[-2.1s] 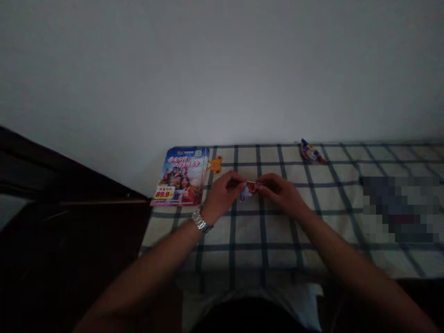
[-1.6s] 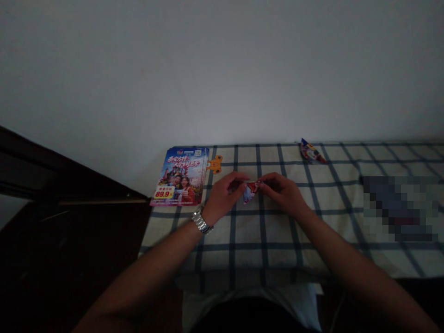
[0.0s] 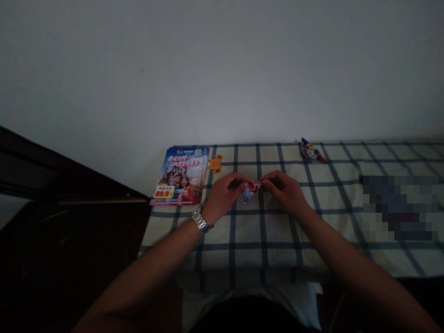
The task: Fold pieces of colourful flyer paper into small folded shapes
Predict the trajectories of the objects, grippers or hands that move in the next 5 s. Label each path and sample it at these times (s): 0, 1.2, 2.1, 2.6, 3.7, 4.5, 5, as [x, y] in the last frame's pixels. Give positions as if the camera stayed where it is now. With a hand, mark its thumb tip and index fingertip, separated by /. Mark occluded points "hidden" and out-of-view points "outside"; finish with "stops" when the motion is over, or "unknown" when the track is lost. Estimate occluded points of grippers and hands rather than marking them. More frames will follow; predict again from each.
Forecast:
right hand: [263, 182]/[262, 182] [260, 185]/[261, 187] [260, 185]/[259, 190] [261, 184]/[259, 192] [262, 183]/[262, 185] [258, 188]/[259, 190] [259, 187]/[259, 191]

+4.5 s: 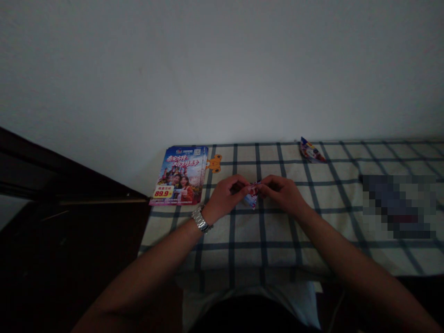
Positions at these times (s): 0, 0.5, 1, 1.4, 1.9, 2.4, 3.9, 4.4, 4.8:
folded colourful flyer paper: [252, 194] [252, 195] [252, 197] [252, 194] [253, 195] [253, 192] [249, 184] [247, 183] [252, 190]
left hand: [252, 188]/[250, 189] [252, 189]/[250, 190] [253, 191]/[251, 192] [251, 187]/[249, 189] [252, 188]/[249, 190] [252, 187]/[249, 188] [247, 181]/[244, 181] [244, 178]/[242, 179] [251, 185]/[248, 185]
right hand: [258, 187]/[258, 190] [258, 186]/[259, 190] [260, 186]/[263, 190] [257, 189]/[256, 189] [257, 189]/[257, 191] [256, 191]/[256, 194] [254, 197]/[254, 198] [253, 198]/[253, 200] [256, 192]/[254, 189]

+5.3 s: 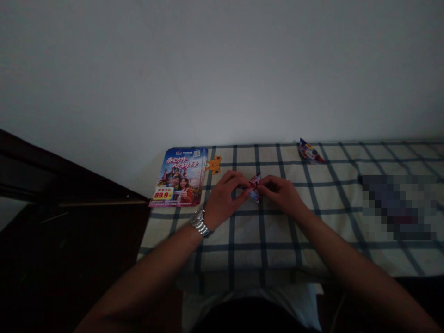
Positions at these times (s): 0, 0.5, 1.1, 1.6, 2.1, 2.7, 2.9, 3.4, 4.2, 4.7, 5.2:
left hand: [250, 190]/[250, 187] [256, 196]/[251, 185] [257, 196]/[254, 181] [257, 198]/[253, 181] [249, 189]/[251, 178] [245, 187]/[253, 179] [244, 188]/[254, 181] [251, 190]/[255, 184] [251, 189]/[252, 184] [249, 188]/[248, 188] [248, 187]/[247, 187]
right hand: [257, 187]/[257, 187] [256, 190]/[255, 188] [255, 192]/[255, 185] [255, 192]/[254, 185] [259, 187]/[254, 184] [260, 185]/[255, 180] [261, 185]/[255, 180] [255, 194]/[260, 181] stops

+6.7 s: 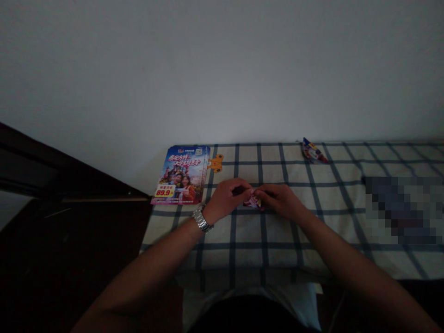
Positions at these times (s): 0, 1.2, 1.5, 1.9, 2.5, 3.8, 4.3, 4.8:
folded colourful flyer paper: [253, 200] [256, 186] [257, 187] [256, 186] [256, 186] [255, 189] [253, 181] [250, 177]
left hand: [254, 191]/[253, 195] [254, 188]/[252, 189] [254, 188]/[250, 192] [253, 188]/[249, 191] [252, 189]/[250, 189] [250, 186]/[252, 187] [242, 176]/[241, 176] [236, 172]/[234, 174]
right hand: [256, 193]/[255, 201] [257, 191]/[260, 193] [256, 192]/[259, 193] [256, 192]/[259, 193] [259, 187]/[258, 184] [260, 188]/[259, 188] [267, 179]/[264, 177] [270, 176]/[269, 176]

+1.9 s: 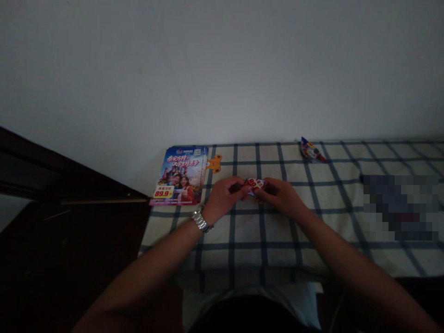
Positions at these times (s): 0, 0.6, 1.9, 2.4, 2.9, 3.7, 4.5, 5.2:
folded colourful flyer paper: [254, 186] [254, 186] [253, 189] [251, 181] [248, 177] [253, 180] [248, 184] [249, 186]
left hand: [252, 188]/[248, 191] [250, 189]/[249, 189] [249, 186]/[251, 187] [240, 176]/[239, 176] [234, 172]/[233, 175] [240, 178]/[242, 175] [244, 182]/[243, 181] [247, 190]/[250, 185]
right hand: [254, 192]/[257, 193] [258, 187]/[256, 184] [258, 188]/[257, 188] [265, 179]/[263, 177] [268, 175]/[268, 176] [267, 176]/[267, 174] [258, 189]/[253, 184] [257, 189]/[252, 184]

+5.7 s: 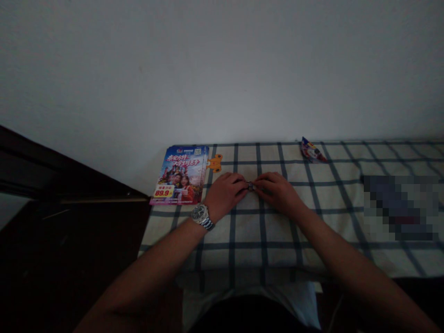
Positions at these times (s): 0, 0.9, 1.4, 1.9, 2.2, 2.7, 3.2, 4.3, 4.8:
left hand: [248, 191]/[249, 187] [248, 191]/[249, 187] [250, 189]/[250, 184] [252, 189]/[252, 187] [252, 190]/[252, 189] [252, 192]/[253, 192] [252, 194]/[252, 196] [252, 190]/[253, 192] [253, 191]/[253, 192]
right hand: [256, 190]/[252, 186] [255, 191]/[251, 187] [257, 189]/[252, 186] [256, 192]/[253, 188] [257, 191]/[254, 190] [257, 193]/[255, 193] [257, 196]/[256, 198] [259, 192]/[258, 194] [258, 193]/[255, 194]

